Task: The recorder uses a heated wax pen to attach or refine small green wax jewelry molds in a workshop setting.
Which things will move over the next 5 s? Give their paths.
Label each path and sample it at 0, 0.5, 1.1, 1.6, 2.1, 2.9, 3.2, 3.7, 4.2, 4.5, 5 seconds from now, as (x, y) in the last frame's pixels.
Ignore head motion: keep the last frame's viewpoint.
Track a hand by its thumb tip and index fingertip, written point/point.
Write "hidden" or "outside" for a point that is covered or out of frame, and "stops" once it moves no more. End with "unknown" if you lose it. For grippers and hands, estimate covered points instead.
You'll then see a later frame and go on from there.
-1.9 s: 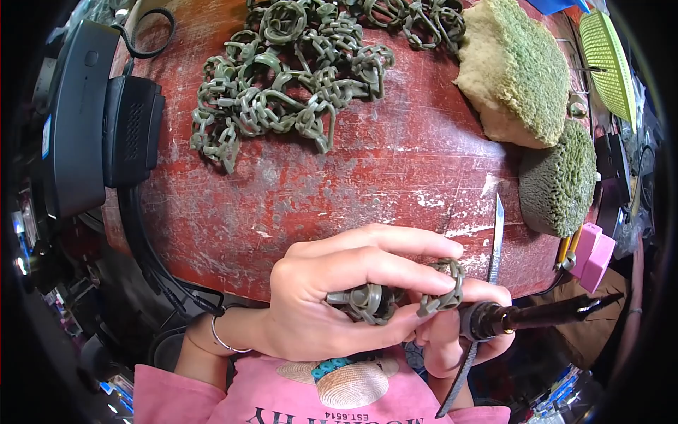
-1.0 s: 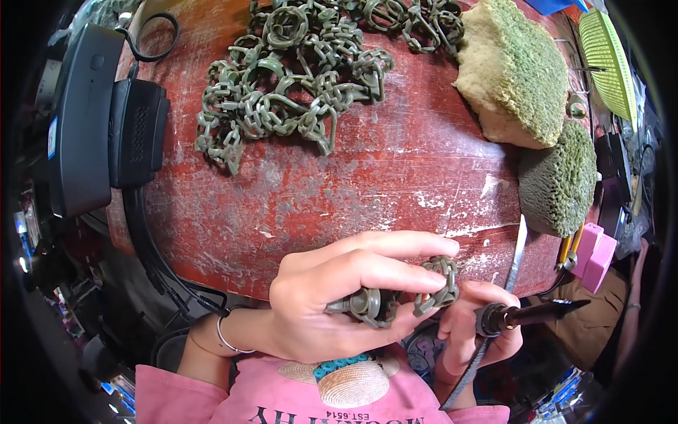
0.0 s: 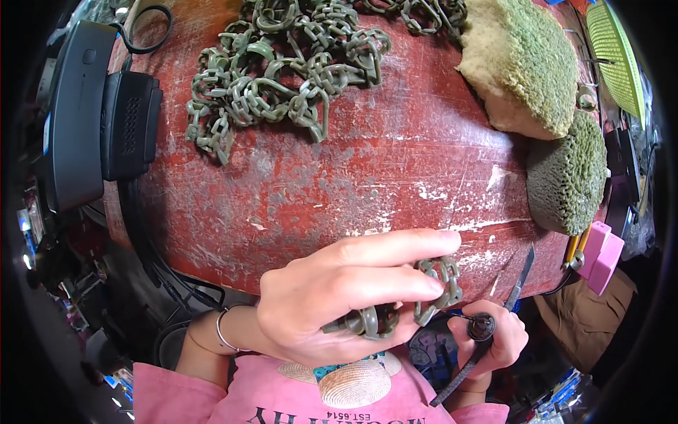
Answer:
bunch of green wax ring molds: (367, 320) (364, 320) (364, 319) (364, 319) (362, 319) (360, 302) (361, 299) (363, 304) stops
left hand: (415, 317)/(425, 286) (412, 318)/(423, 286) (412, 317)/(424, 283) (415, 315)/(426, 285) (413, 315)/(423, 282) (407, 310)/(413, 269) (413, 309)/(409, 272) (411, 304)/(411, 273) (409, 303)/(410, 275) (411, 303)/(412, 275) (412, 306)/(407, 279)
right hand: (446, 320)/(470, 315) (437, 317)/(470, 311) (438, 316)/(469, 310) (448, 317)/(473, 314) (439, 315)/(470, 310) (451, 339)/(475, 304) (447, 334)/(468, 305) (423, 332)/(464, 308) stops

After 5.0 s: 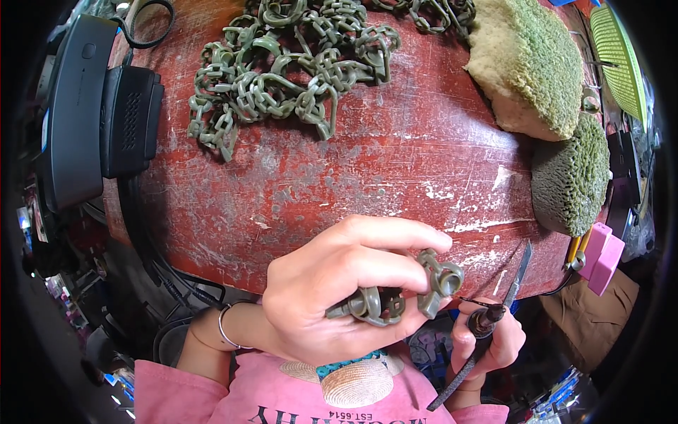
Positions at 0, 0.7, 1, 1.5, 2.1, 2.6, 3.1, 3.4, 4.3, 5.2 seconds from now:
black heated wax pen: (485, 319) (487, 319) (486, 320) (487, 319) (488, 320) (496, 318) (557, 287) (555, 275) (478, 319) (476, 317)
thin metal scraper blade: (492, 330) (492, 330) (492, 330) (491, 331) (493, 331) (494, 334) (537, 324) (540, 310) (479, 338) (478, 336)
green wax ring mold: (439, 282) (440, 281) (439, 283) (439, 282) (440, 282) (445, 284) (432, 285) (426, 291) (427, 280) (428, 283)
bunch of green wax ring molds: (370, 305) (370, 305) (369, 306) (369, 306) (370, 306) (364, 301) (351, 290) (346, 288) (350, 303) (347, 316)
right hand: (427, 332)/(466, 307) (429, 331)/(467, 308) (430, 332)/(465, 310) (430, 332)/(464, 310) (432, 330)/(466, 311) (449, 327)/(466, 312) (545, 293)/(529, 287) (539, 279)/(531, 283) (432, 334)/(454, 309) (429, 332)/(453, 310)

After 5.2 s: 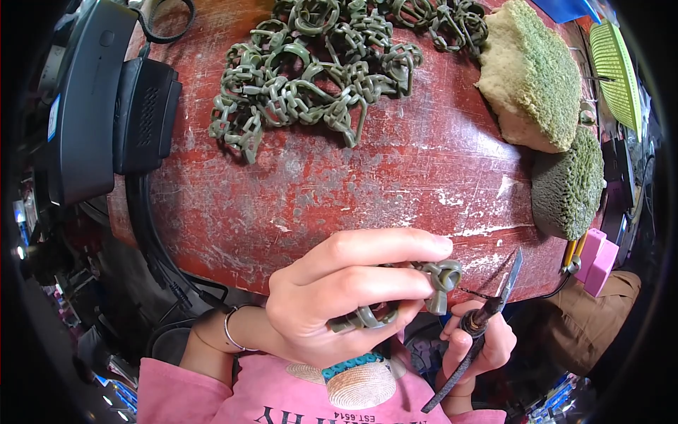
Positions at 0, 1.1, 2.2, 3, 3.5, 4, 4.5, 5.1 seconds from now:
bunch of green wax ring molds: (366, 315) (365, 309) (365, 309) (365, 309) (364, 307) (351, 290) (347, 278) (346, 275)
left hand: (413, 299)/(419, 285) (413, 305)/(410, 291) (409, 298)/(411, 291) (416, 303)/(412, 290) (416, 301)/(412, 288) (413, 294)/(410, 278) (408, 286)/(408, 283) (415, 298)/(417, 288)
right hand: (436, 331)/(457, 311) (430, 335)/(457, 312) (433, 335)/(456, 313) (434, 335)/(457, 313) (444, 334)/(459, 314) (448, 331)/(458, 304) (429, 331)/(451, 305) (422, 330)/(449, 305)

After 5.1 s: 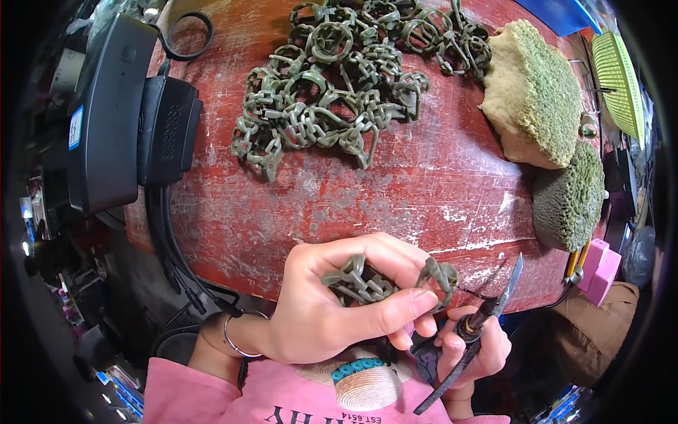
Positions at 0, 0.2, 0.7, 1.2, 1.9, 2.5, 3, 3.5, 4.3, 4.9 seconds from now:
black heated wax pen: (477, 319) (475, 318) (474, 317) (476, 316) (476, 317) (491, 323) (514, 335) (477, 317) (473, 315) (471, 319)
thin metal scraper blade: (479, 340) (478, 339) (479, 339) (479, 339) (479, 339) (484, 342) (493, 353) (487, 343) stops
green wax ring mold: (438, 282) (437, 281) (438, 281) (438, 280) (438, 281) (443, 292) (442, 303) (433, 278) stops
bunch of green wax ring molds: (358, 283) (360, 282) (361, 283) (360, 282) (361, 283) (367, 294) (368, 303) (362, 292) stops
left hand: (419, 304)/(421, 295) (420, 300)/(419, 294) (417, 297)/(415, 293) (418, 296)/(415, 293) (419, 305)/(420, 294) (418, 310)/(413, 289) (424, 320)/(413, 296) (410, 291)/(401, 272) unknown
right hand: (426, 337)/(453, 315) (425, 337)/(453, 315) (427, 335)/(453, 313) (429, 333)/(454, 314) (431, 333)/(452, 315) (454, 339)/(449, 315) (448, 355)/(466, 307) (436, 334)/(467, 314) (432, 331)/(466, 313) (429, 332)/(464, 315)

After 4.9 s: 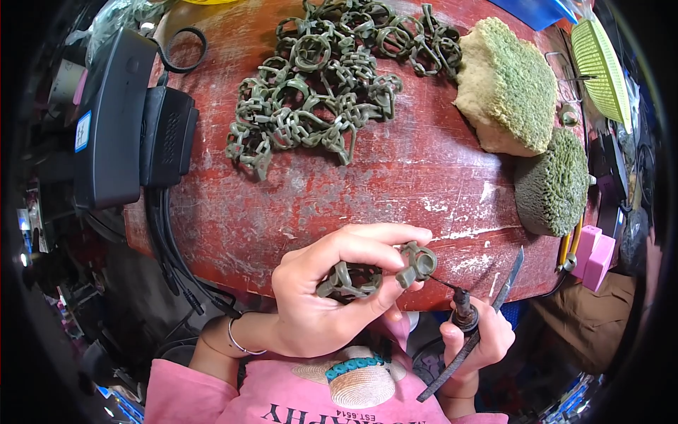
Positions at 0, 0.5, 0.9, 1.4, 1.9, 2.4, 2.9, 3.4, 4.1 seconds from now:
black heated wax pen: (464, 310) (467, 313) (464, 310) (479, 306) (482, 305) (496, 298) (508, 312) (519, 325) (526, 310)
green wax ring mold: (417, 264) (419, 264) (419, 264) (418, 263) (421, 266) (429, 286) (438, 296) (444, 299) (448, 312)
bunch of green wax ring molds: (350, 282) (353, 283) (352, 283) (353, 282) (360, 297) (368, 309) (365, 319) (366, 305) (357, 323)
left hand: (398, 278)/(386, 259) (401, 280)/(392, 260) (401, 277)/(390, 260) (399, 277)/(391, 259) (401, 285)/(403, 269) (395, 301)/(411, 285) (404, 310)/(411, 295) (418, 327)/(410, 304) (413, 326)/(413, 296)
right hand: (422, 324)/(457, 307) (423, 325)/(457, 308) (424, 323)/(457, 309) (434, 324)/(460, 306) (438, 321)/(460, 304) (430, 317)/(451, 279) (432, 312)/(447, 278) (431, 327)/(446, 307) (450, 336)/(455, 314)

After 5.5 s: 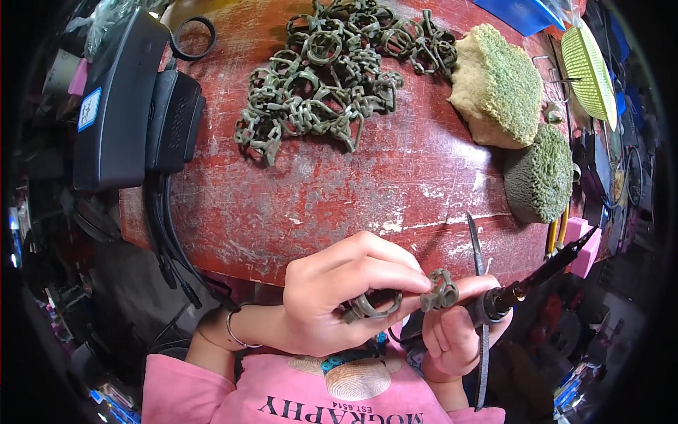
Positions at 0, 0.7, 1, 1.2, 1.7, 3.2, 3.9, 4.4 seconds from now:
black heated wax pen: (515, 291) (497, 229) (373, 125) (388, 127) (506, 260) (436, 278) (463, 284) (500, 286)
thin metal scraper blade: (485, 313) (489, 275) (412, 192) (419, 193) (470, 304) (463, 312) (471, 311) (482, 304)
bunch of green wax ring molds: (372, 305) (322, 247) (278, 230) (273, 231) (321, 276) (328, 250) (334, 256) (350, 273)
green wax ring mold: hidden hidden hidden (297, 231) (412, 272) (396, 223) (401, 227) (422, 261)
left hand: (412, 300)/(423, 282) (353, 254)/(364, 219) (295, 239)/(318, 197) (288, 239)/(312, 194) (384, 280)/(387, 251) (377, 236)/(369, 218) (381, 244)/(375, 221) (394, 284)/(415, 269)
right hand: (443, 305)/(447, 293) (428, 243)/(431, 207) (366, 161)/(359, 110) (379, 171)/(383, 141) (401, 296)/(419, 288) (402, 303)/(437, 284) (433, 304)/(443, 283) (434, 296)/(440, 264)

